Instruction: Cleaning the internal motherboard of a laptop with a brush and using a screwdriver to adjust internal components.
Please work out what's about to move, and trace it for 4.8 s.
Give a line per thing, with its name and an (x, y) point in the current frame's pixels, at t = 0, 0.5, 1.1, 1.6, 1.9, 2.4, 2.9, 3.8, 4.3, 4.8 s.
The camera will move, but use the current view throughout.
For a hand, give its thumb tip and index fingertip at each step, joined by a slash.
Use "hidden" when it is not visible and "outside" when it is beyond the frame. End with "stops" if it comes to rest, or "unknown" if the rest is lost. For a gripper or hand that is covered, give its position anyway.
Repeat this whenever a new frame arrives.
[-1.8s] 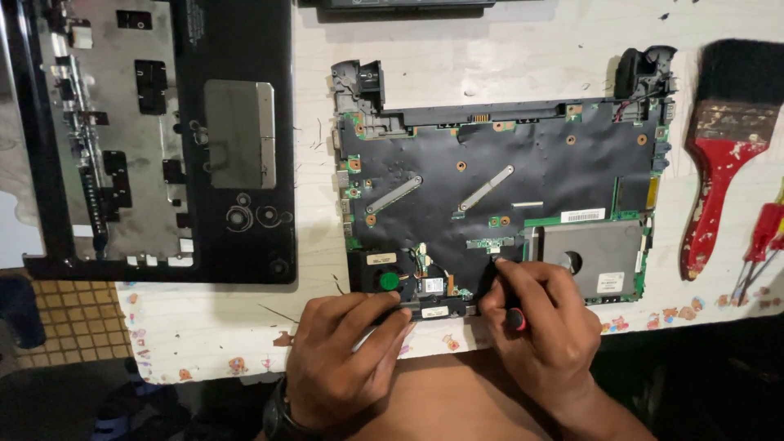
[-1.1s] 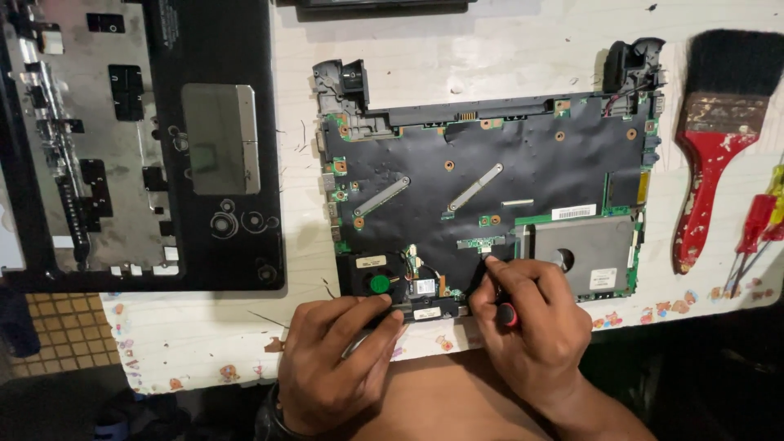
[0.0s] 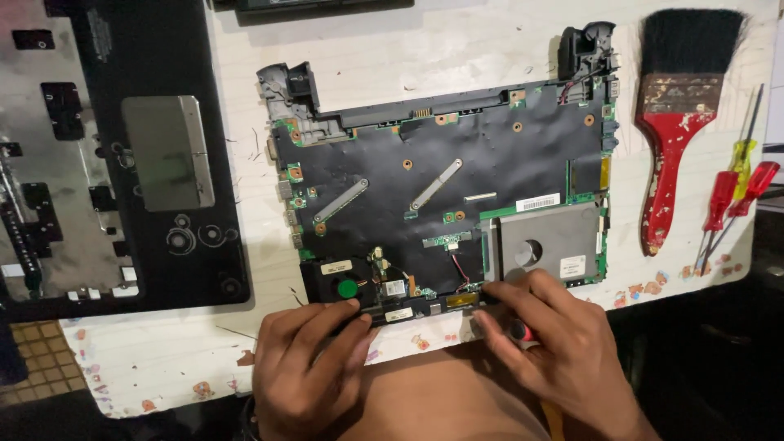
red screwdriver with black cap: (518, 330) (520, 326) (489, 310) (483, 306) (500, 305) (499, 289) (497, 287) hidden hidden hidden
left hand: (364, 330)/(364, 320) (375, 333)/(364, 322) (442, 297)/(451, 265) (441, 292)/(449, 262) (439, 291)/(450, 263) (434, 288)/(445, 262) (438, 269)/(447, 248) (452, 276)/(439, 288) (453, 275)/(440, 286) (452, 272)/(441, 282)
right hand: (477, 317)/(486, 285) (498, 303)/(488, 274) (463, 277)/(467, 271) (461, 270)/(465, 273) (473, 271)/(474, 265) (468, 256)/(471, 246) (488, 263)/(463, 243) (509, 272)/(458, 247) (507, 271)/(459, 247) (514, 280)/(461, 248)

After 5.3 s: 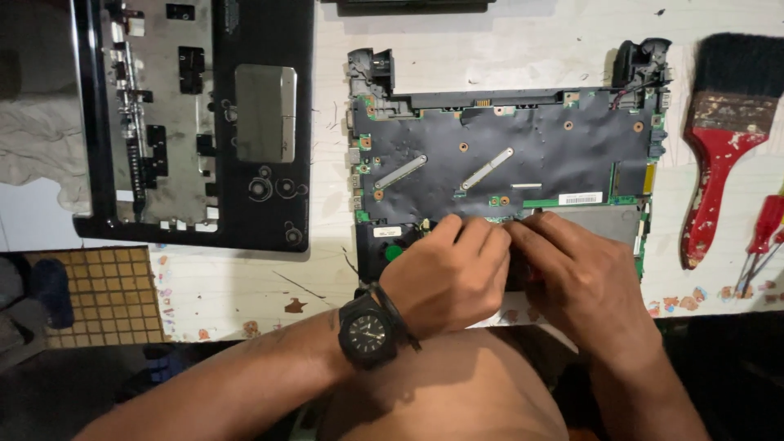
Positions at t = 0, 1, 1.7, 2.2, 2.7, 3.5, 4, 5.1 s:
left hand: (504, 251)/(487, 260) (499, 259)/(485, 262) (502, 253)/(485, 261) (500, 253)/(484, 260) (494, 236)/(487, 238) (490, 230)/(484, 245) (490, 230)/(484, 245) (487, 232)/(479, 253)
right hand: (544, 253)/(504, 225) (537, 252)/(500, 225) (537, 245)/(503, 227) (543, 249)/(505, 226) (535, 241)/(506, 229) (537, 260)/(509, 232) (532, 252)/(507, 232) (527, 247)/(509, 237)

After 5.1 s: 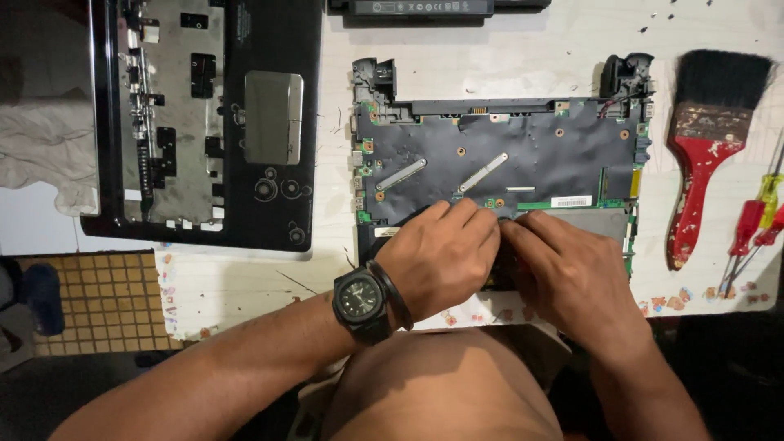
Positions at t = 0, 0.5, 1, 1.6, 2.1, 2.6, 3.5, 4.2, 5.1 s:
red-handled paintbrush: (706, 148) (706, 148) (706, 148) (706, 148) (706, 148) (706, 148) (607, 358) (574, 354) (545, 370)
red screwdriver with black cap: hidden hidden hidden hidden (623, 330) (710, 268) hidden hidden hidden
left hand: (485, 229)/(477, 250) (482, 235)/(481, 246) (486, 239)/(482, 237) (497, 282)/(482, 237) (478, 322)/(488, 267) (432, 349)/(455, 299) (383, 326)/(419, 300) (393, 328)/(419, 299) (379, 324)/(418, 297)
right hand: (523, 245)/(505, 235) (503, 238)/(506, 237) (512, 251)/(501, 230) (515, 342)/(494, 288) (597, 322)/(598, 274) (662, 241)/(704, 232) (642, 377)/(628, 336) (571, 335)/(562, 318) (542, 349)/(525, 334)

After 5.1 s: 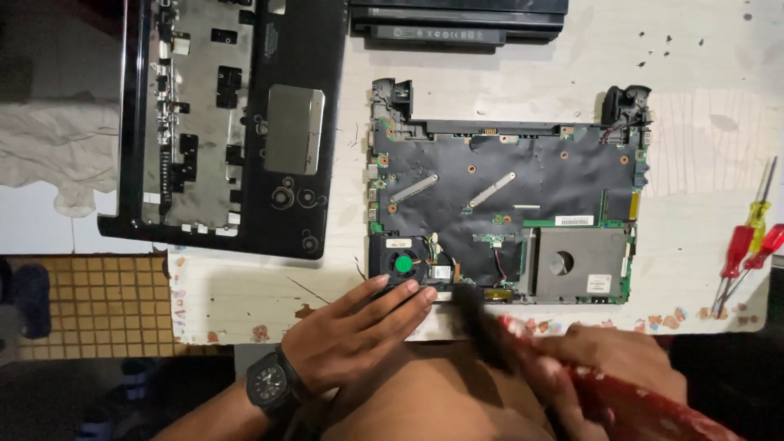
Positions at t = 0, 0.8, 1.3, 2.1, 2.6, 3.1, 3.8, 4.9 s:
red-handled paintbrush: (564, 371) (562, 366) (538, 322) (553, 324) (595, 302) (657, 353) (648, 353) (646, 343)
red screwdriver with black cap: hidden hidden hidden (588, 353) (623, 325) (689, 388) (664, 390) (669, 370)
left hand: (392, 329)/(429, 304) (396, 332)/(419, 314) (400, 329)/(409, 321) (394, 330)/(411, 320) (402, 329)/(410, 322) stops
right hand: (554, 356)/(535, 342) (547, 354)/(527, 335) (522, 327)/(508, 302) (530, 312)/(519, 309) (582, 293)/(572, 293) (629, 321)/(615, 330) (625, 328)/(616, 334) (628, 318)/(610, 327)

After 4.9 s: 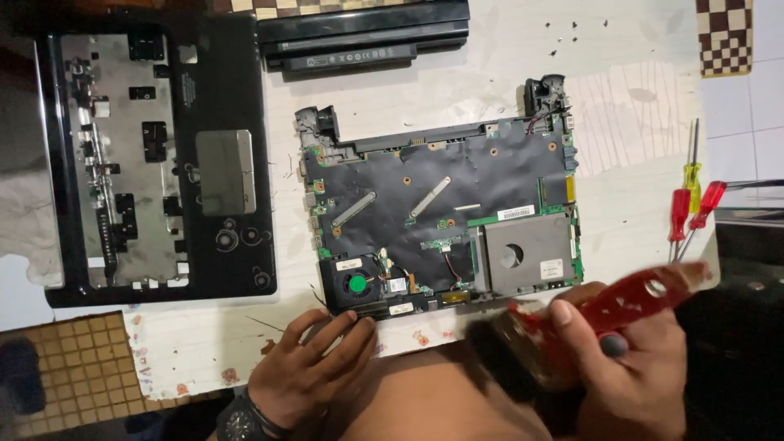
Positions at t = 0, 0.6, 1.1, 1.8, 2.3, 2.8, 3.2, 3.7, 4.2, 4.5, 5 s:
red-handled paintbrush: (576, 326) (579, 333) (589, 300) (668, 226) (615, 208) (605, 210) stops
red screwdriver with black cap: (612, 345) (621, 346) (633, 322) hidden hidden hidden hidden (665, 372) (550, 307) (536, 307) (534, 303)
left hand: (368, 346)/(376, 336) (372, 350)/(379, 336) (367, 355)/(377, 339) (473, 351)/(475, 295) (466, 329)/(459, 273) (461, 313)/(463, 272) (454, 307)/(460, 272) (449, 307)/(451, 270) stops
right hand: (568, 300)/(556, 312) (576, 306)/(565, 325) (591, 284)/(578, 296) (646, 236)/(674, 213) (625, 223)/(613, 207) (623, 240)/(602, 215) (626, 244)/(619, 223) (664, 376)/(640, 303) (546, 293)/(533, 297) (534, 289)/(522, 296) (527, 285)/(518, 293)

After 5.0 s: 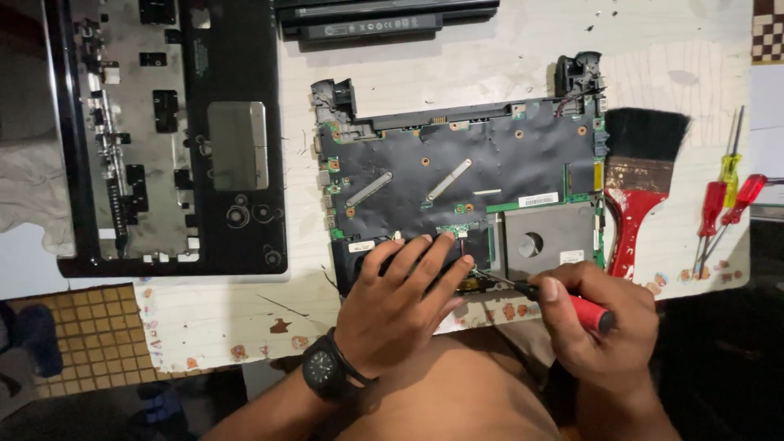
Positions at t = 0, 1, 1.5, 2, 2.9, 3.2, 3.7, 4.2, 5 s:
red screwdriver with black cap: (554, 300) (520, 297) (510, 312) (546, 282) (535, 294) (526, 281) (524, 304) (522, 296) (511, 297)
left hand: (460, 296)/(468, 260) (461, 295)/(468, 259) (456, 295)/(463, 259) (459, 293)/(462, 261) (458, 296)/(464, 261) (461, 297)/(464, 261) (455, 293)/(466, 259) (486, 304)/(478, 264) (498, 301)/(484, 278)
right hand: (548, 281)/(537, 289) (496, 293)/(518, 284) (499, 311)/(498, 294) (537, 318)/(513, 275) (541, 310)/(536, 283) (539, 295)/(542, 260) (513, 296)/(565, 318) (485, 290)/(575, 320) (486, 312)/(554, 313)

